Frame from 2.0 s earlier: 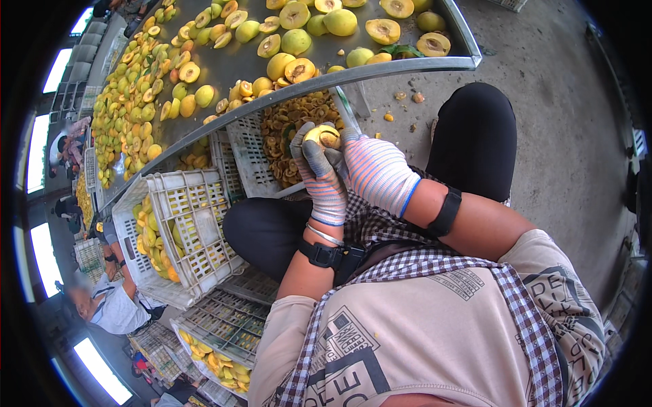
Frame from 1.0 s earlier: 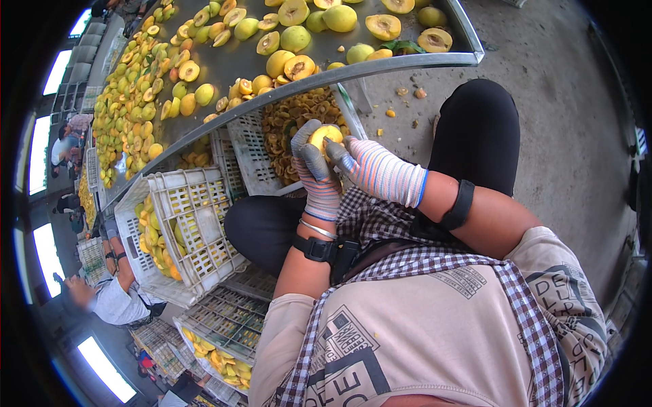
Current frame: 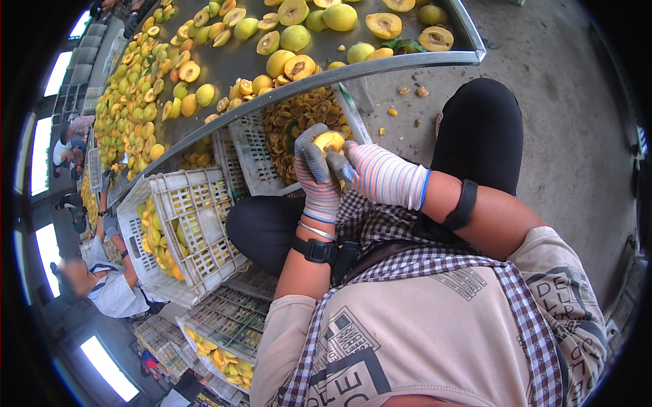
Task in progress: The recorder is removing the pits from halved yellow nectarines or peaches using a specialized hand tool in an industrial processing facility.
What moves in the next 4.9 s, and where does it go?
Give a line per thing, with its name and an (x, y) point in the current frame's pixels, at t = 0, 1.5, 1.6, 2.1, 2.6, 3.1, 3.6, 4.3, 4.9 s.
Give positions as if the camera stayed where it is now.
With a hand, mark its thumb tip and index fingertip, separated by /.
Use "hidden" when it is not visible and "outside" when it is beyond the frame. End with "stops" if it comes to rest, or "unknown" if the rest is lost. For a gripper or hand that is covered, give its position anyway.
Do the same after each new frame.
yellow peach half: (328, 142) (331, 145) (332, 145) (337, 144) (329, 146) (263, 174) hidden hidden hidden
yellow peach half: (268, 43) (268, 43) (268, 43) (268, 43) (268, 43) (268, 43) (268, 43) (268, 43) (249, 41)
left hand: (307, 146)/(323, 130) (310, 136)/(327, 130) (312, 137)/(328, 130) (322, 134)/(341, 133) (314, 136)/(333, 128) (239, 178)/(251, 167) (175, 261)/(173, 268) (271, 53)/(253, 46) (252, 41)/(242, 47)
right hand: (336, 168)/(341, 160) (327, 149)/(337, 181) (329, 149)/(338, 181) (345, 172)/(345, 164) (342, 168)/(350, 150) (334, 154)/(346, 139) (345, 159)/(351, 135) (351, 183)/(357, 169) (349, 165)/(357, 149)

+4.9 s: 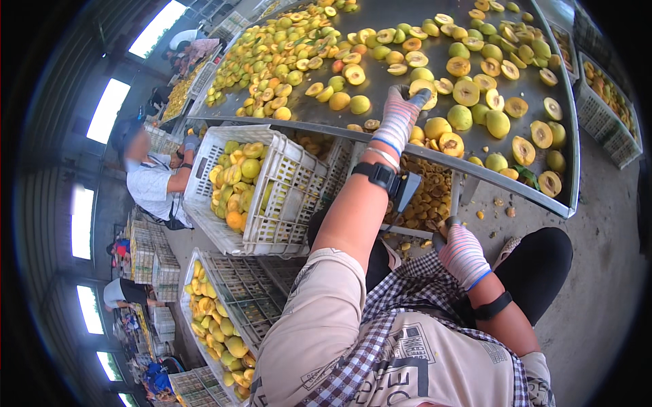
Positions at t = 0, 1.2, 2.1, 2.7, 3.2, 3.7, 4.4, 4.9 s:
metal pitting tool: hidden (433, 214) (449, 220) (452, 215) (456, 211) (439, 219) stops
yellow peach half: (424, 94) (425, 214) (438, 214) (441, 209) (448, 206) (436, 213) stops
left hand: (426, 96)/(413, 93) (414, 198)/(428, 197) (431, 206)/(441, 202) (432, 201)/(444, 202) (441, 199)/(447, 199) (425, 196)/(443, 203) (428, 197)/(444, 208) (430, 202)/(445, 209)
right hand: (436, 238)/(448, 229) (435, 232)/(444, 224) (439, 233)/(440, 225) (443, 226)/(443, 220) (447, 224)/(449, 217) (433, 230)/(446, 228) (433, 235)/(446, 232) (431, 235)/(436, 234)

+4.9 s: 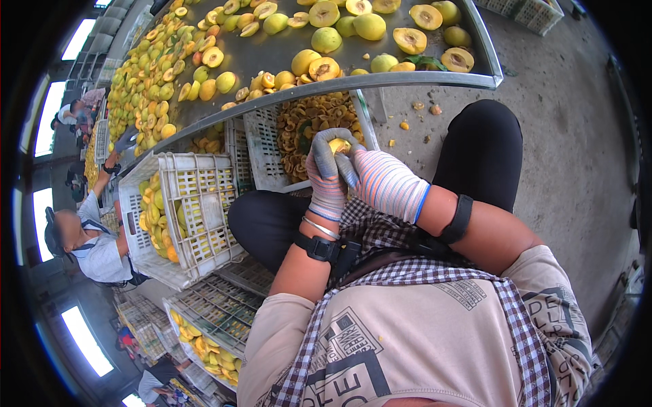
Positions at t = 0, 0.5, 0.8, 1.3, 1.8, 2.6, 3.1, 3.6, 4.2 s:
metal pitting tool: (346, 152) hidden hidden hidden hidden hidden (340, 107) (323, 119) (315, 126)
yellow peach half: (338, 147) (339, 149) (337, 150) (280, 160) hidden hidden hidden hidden hidden
yellow peach half: (324, 69) (324, 69) (324, 69) (324, 69) (324, 69) (333, 67) (285, 102) (313, 120) (309, 125)
left hand: (322, 137)/(348, 136) (322, 142)/(347, 139) (317, 141)/(343, 137) (260, 142)/(284, 140) (160, 232)/(143, 232) (342, 73)/(321, 59) (268, 90)/(283, 81) (287, 118)/(312, 102) (298, 124)/(310, 109)
right hand: (349, 170)/(355, 166) (334, 168)/(345, 176) (340, 173)/(353, 174) (339, 152)/(339, 137) (340, 149)/(337, 129) (365, 162)/(365, 153) (339, 124)/(357, 116) (329, 137)/(344, 126) (332, 152)/(342, 134)

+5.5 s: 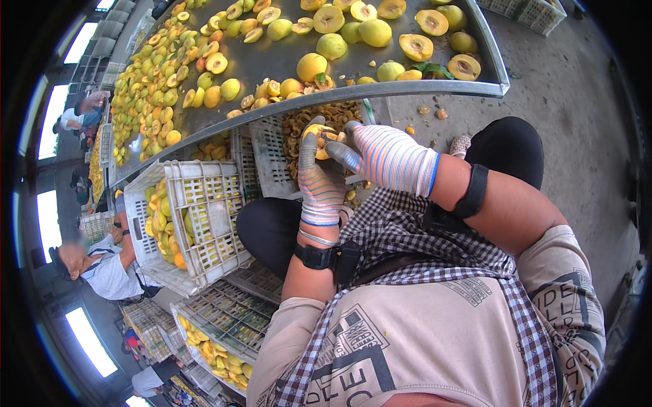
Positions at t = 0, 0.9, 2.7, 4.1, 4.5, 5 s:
yellow peach half: (320, 140) (314, 139) (330, 128) (159, 216) hidden hidden
yellow peach half: (312, 67) (312, 67) (312, 67) (312, 67) (312, 67) (299, 59)
left hand: (307, 135)/(319, 123) (291, 145)/(310, 120) (337, 131)/(330, 116) (164, 211)/(153, 207) (251, 120)/(238, 107) (315, 59)/(292, 50)
right hand: (339, 152)/(355, 139) (324, 158)/(342, 141) (331, 156)/(348, 153) (349, 151)/(350, 139) (364, 169)/(367, 160) (364, 159)/(365, 141)

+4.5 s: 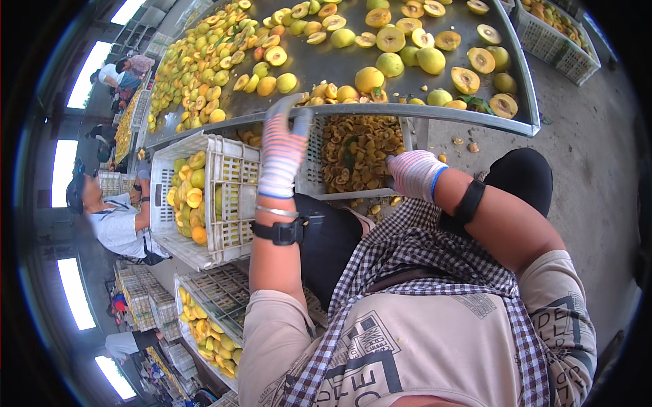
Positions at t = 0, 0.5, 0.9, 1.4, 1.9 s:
metal pitting tool: hidden hidden (381, 124) (368, 132) (369, 132)
yellow peach half: (369, 79) (361, 69) (335, 118) (363, 139) (364, 136)
left hand: (308, 114)/(297, 98) (374, 73)/(354, 60) (303, 111)/(336, 99) (335, 133)/(359, 117) (335, 129)/(357, 115)
right hand: (400, 183)/(403, 175) (402, 173)/(405, 157) (386, 139)/(401, 136) (379, 152)/(393, 142) (382, 166)/(392, 151)

